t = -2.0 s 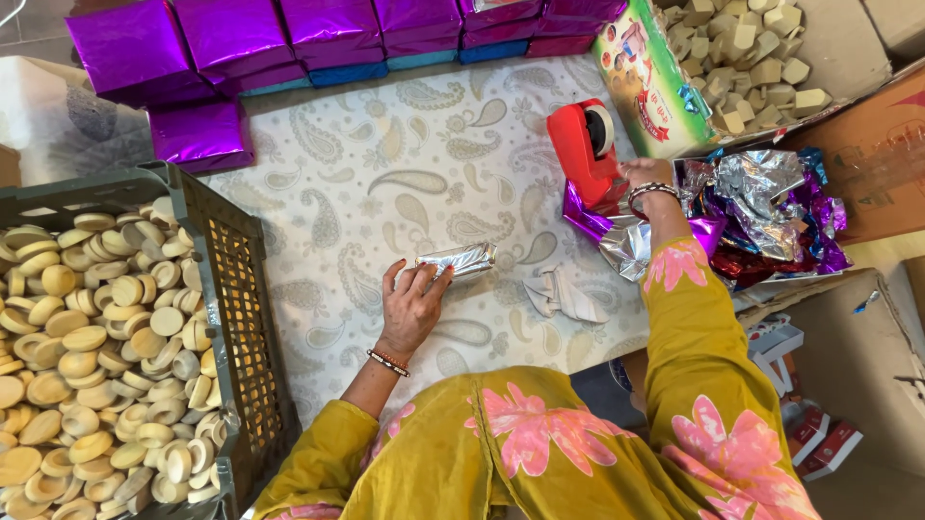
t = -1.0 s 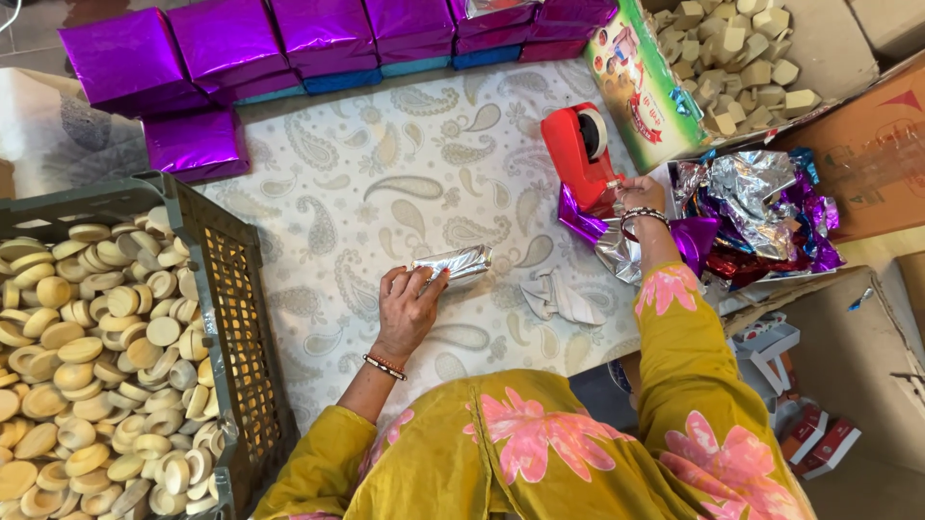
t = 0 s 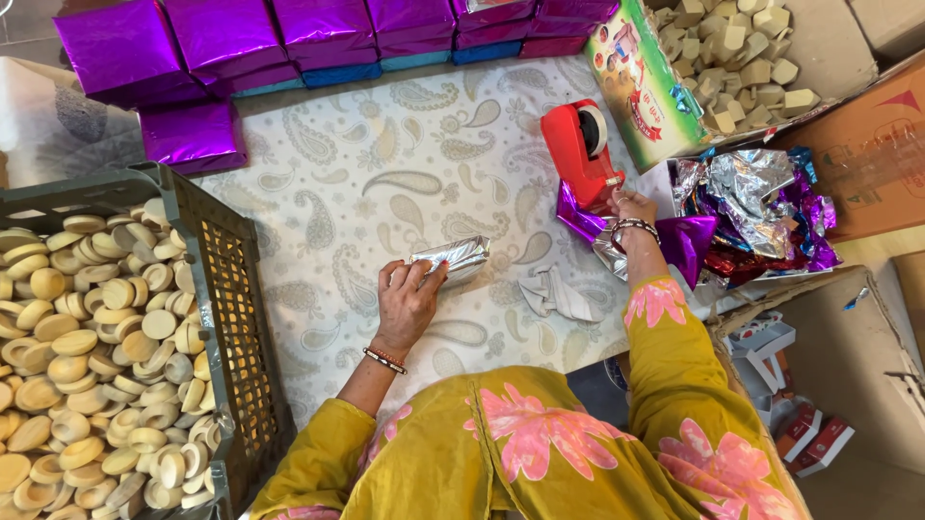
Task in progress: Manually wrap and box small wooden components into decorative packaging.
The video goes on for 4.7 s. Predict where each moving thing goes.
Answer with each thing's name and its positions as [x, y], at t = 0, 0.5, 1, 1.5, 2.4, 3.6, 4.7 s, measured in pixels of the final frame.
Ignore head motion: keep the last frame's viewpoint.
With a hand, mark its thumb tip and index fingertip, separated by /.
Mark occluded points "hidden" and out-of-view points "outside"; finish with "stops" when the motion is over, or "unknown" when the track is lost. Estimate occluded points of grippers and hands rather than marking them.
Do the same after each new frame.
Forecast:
left hand: [438, 278]/[444, 264] [440, 279]/[444, 265] [442, 277]/[444, 263] [435, 287]/[446, 268] [437, 286]/[448, 269] [431, 282]/[418, 262] [415, 272]/[403, 252]
right hand: [613, 189]/[614, 193] [620, 209]/[618, 212] [509, 243]/[507, 242] [467, 267]/[467, 271] [468, 271]/[479, 287] [503, 287]/[498, 282] [476, 275]/[489, 238]

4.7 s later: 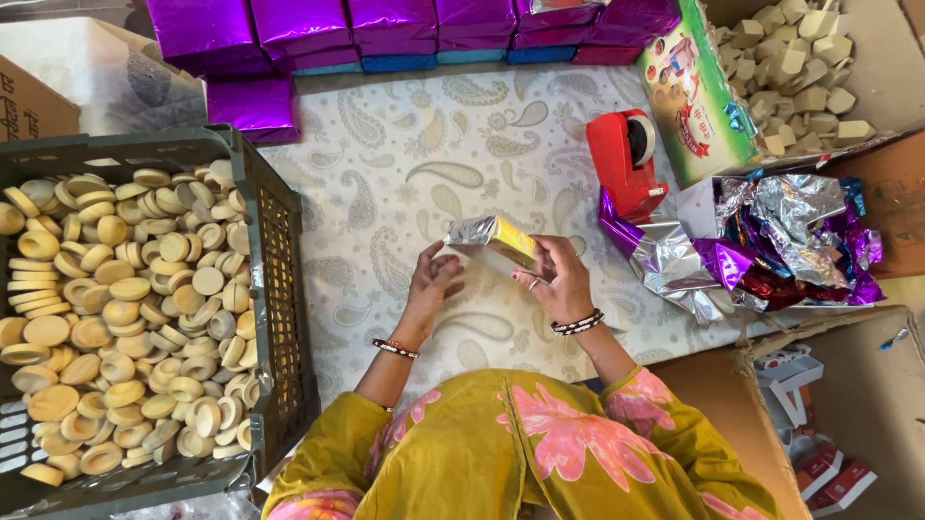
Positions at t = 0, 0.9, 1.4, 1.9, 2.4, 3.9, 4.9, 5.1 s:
silver foil-wrapped box: [496, 244] [489, 253] [490, 241] [454, 135] outside outside stops
left hand: [454, 265]/[442, 244] [462, 281]/[437, 237] [463, 268]/[456, 253] [433, 170]/[415, 159] outside/[417, 2] [468, 270]/[453, 231] [446, 301]/[431, 268] [446, 300]/[430, 267]
right hand: [516, 273]/[534, 239] [541, 263]/[535, 248] [530, 256]/[525, 246] [488, 244]/[502, 210] [491, 242]/[503, 210] [492, 247]/[503, 216] [521, 287]/[531, 259] [522, 287]/[531, 260]

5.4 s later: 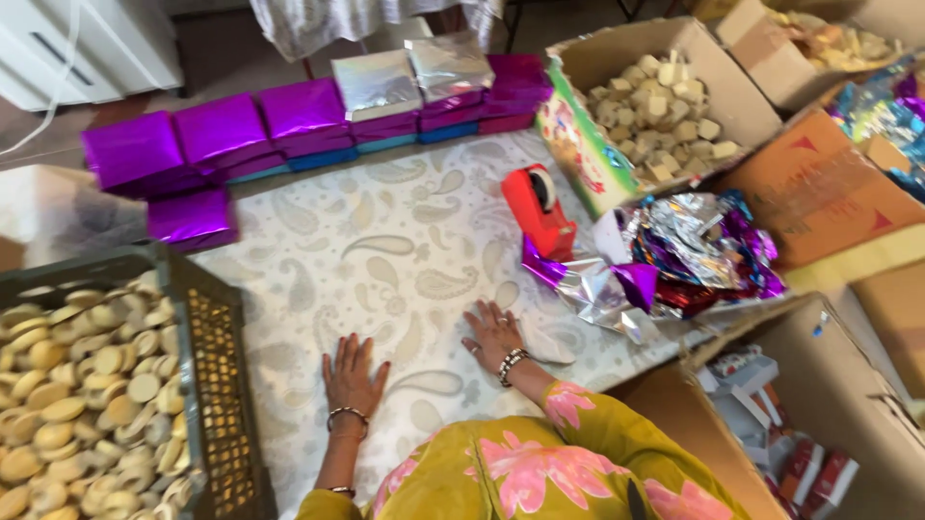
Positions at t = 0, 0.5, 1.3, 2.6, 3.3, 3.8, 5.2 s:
white cloth: [546, 342] [546, 342] [517, 331] stops
left hand: [386, 365]/[368, 338] [380, 352]/[365, 335] [386, 353]/[370, 334] [409, 328]/[385, 311] [416, 314]/[397, 300] stops
right hand: [466, 342]/[468, 313] [547, 300]/[552, 282] [521, 352]/[520, 323] [554, 289]/[549, 255] [594, 135]/[597, 124] [583, 126]/[594, 112] [595, 143]/[580, 131]

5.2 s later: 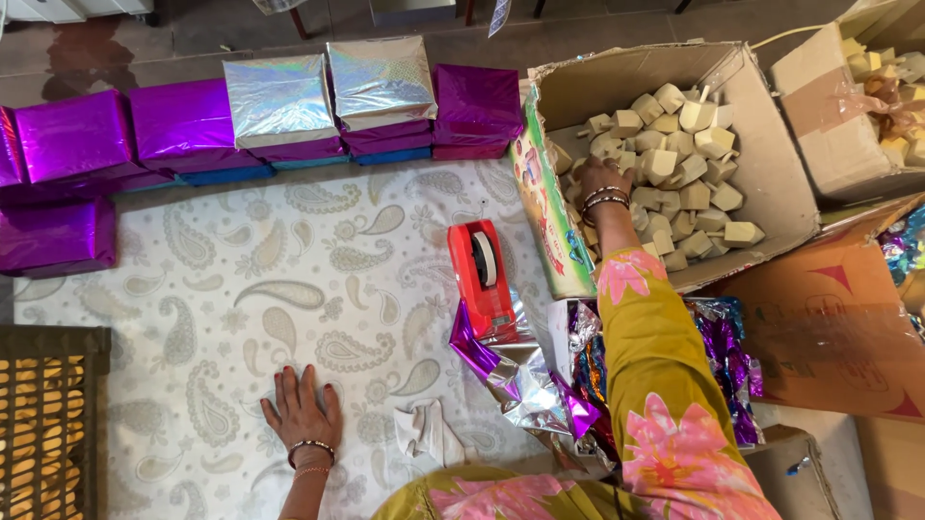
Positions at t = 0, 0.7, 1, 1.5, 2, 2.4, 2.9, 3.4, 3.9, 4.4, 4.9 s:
white cloth: [428, 432] [428, 432] [428, 432] [428, 432] [428, 432] [428, 432] [428, 432] [428, 432] [428, 432] [424, 463] [434, 442]
wooden spinning top: hidden hidden hidden hidden hidden hidden hidden [399, 345] [319, 405] [320, 399] [331, 392]
left hand: [327, 389]/[308, 367] [327, 389]/[308, 368] [327, 389]/[307, 368] [325, 390]/[305, 369] [325, 389]/[305, 367] [326, 388]/[306, 367] [334, 390]/[312, 368] [335, 386]/[315, 362] [310, 434]/[297, 401] [323, 434]/[305, 423] [326, 418]/[318, 420]
right hand: [588, 201]/[575, 181] [587, 189]/[581, 182] [575, 175]/[593, 155] [713, 129]/[675, 108] [615, 137]/[611, 128] [580, 197]/[594, 183] [600, 150]/[625, 140] [399, 358]/[414, 329] [355, 413]/[354, 372] [397, 467]/[408, 430] [421, 454]/[420, 431]

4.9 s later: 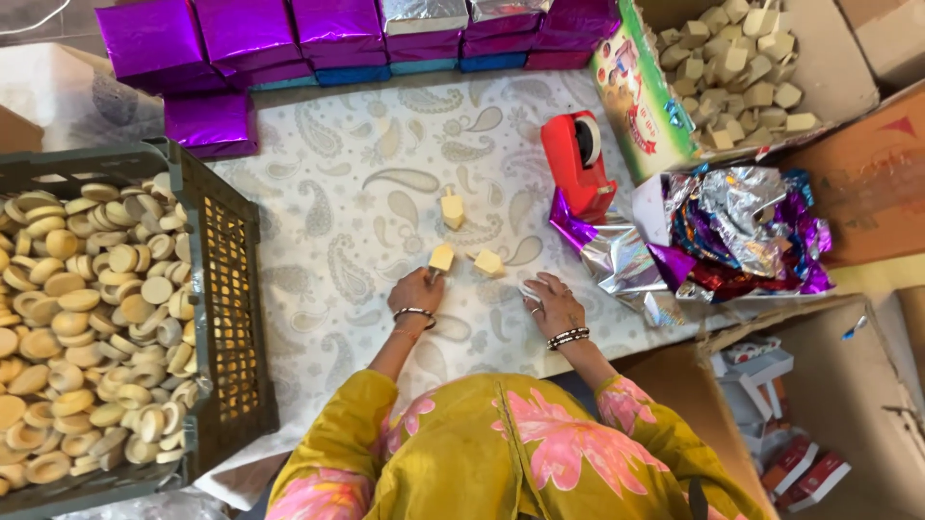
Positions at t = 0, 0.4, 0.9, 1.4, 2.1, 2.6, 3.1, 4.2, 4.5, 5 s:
white cloth: [535, 298] [548, 293] [512, 256] [541, 243] [524, 261] [524, 266] [487, 275] [516, 257] [524, 281] [499, 270]
wooden spinning top: [441, 259] [443, 260] [501, 271] [506, 261] [524, 271] [525, 271] [403, 269] stops
wooden spinning top: [487, 263] [487, 263] [487, 263] [487, 263] [487, 263] [487, 263] hidden [476, 288] [477, 289] [494, 280]
left hand: [440, 279]/[430, 284] [443, 277]/[438, 283] [507, 293]/[510, 297] [498, 283]/[506, 284] [509, 290]/[516, 291] [512, 289]/[517, 301] [410, 282]/[422, 287] [474, 303]/[459, 287] [470, 305]/[460, 304] [494, 294]/[497, 298]
right hand: [528, 304]/[526, 284] [542, 304]/[534, 287] [504, 246]/[502, 252] [558, 197]/[546, 216] [535, 229]/[520, 239] [522, 216]/[525, 241] [479, 295]/[472, 275] [513, 271]/[509, 247] [525, 300]/[512, 280] [492, 272]/[495, 267]

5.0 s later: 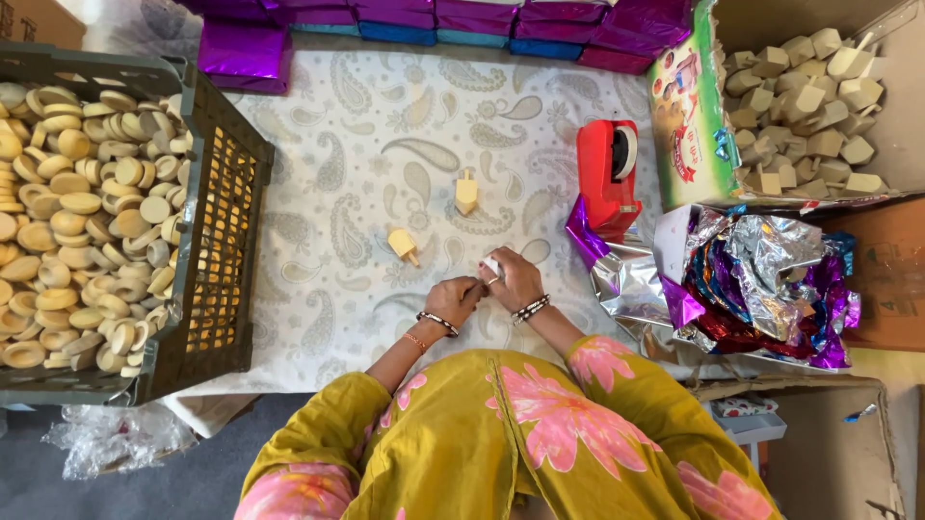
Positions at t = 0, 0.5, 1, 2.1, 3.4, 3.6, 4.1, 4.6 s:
white cloth: [491, 267] [504, 254] [508, 250] [529, 263] [532, 246] [546, 245] [508, 255] [525, 245]
wooden spinning top: [484, 276] [488, 261] [502, 278] [441, 259] stops
wooden spinning top: [465, 194] [465, 194] [465, 194] [469, 195] [521, 274] [521, 264] [510, 271] [508, 256]
left hand: [481, 290]/[483, 295] [476, 276]/[481, 291] [486, 291]/[484, 308] [455, 195]/[468, 172] [512, 288]/[501, 285] [502, 275]/[501, 282] [504, 283]/[503, 286] [499, 267]/[501, 288]
right hand: [483, 267]/[488, 263] [499, 245]/[491, 238] [509, 220]/[508, 245] [530, 237]/[523, 252] [537, 218]/[532, 243] [564, 214]/[552, 232] [500, 248]/[506, 252] [514, 241]/[513, 232]

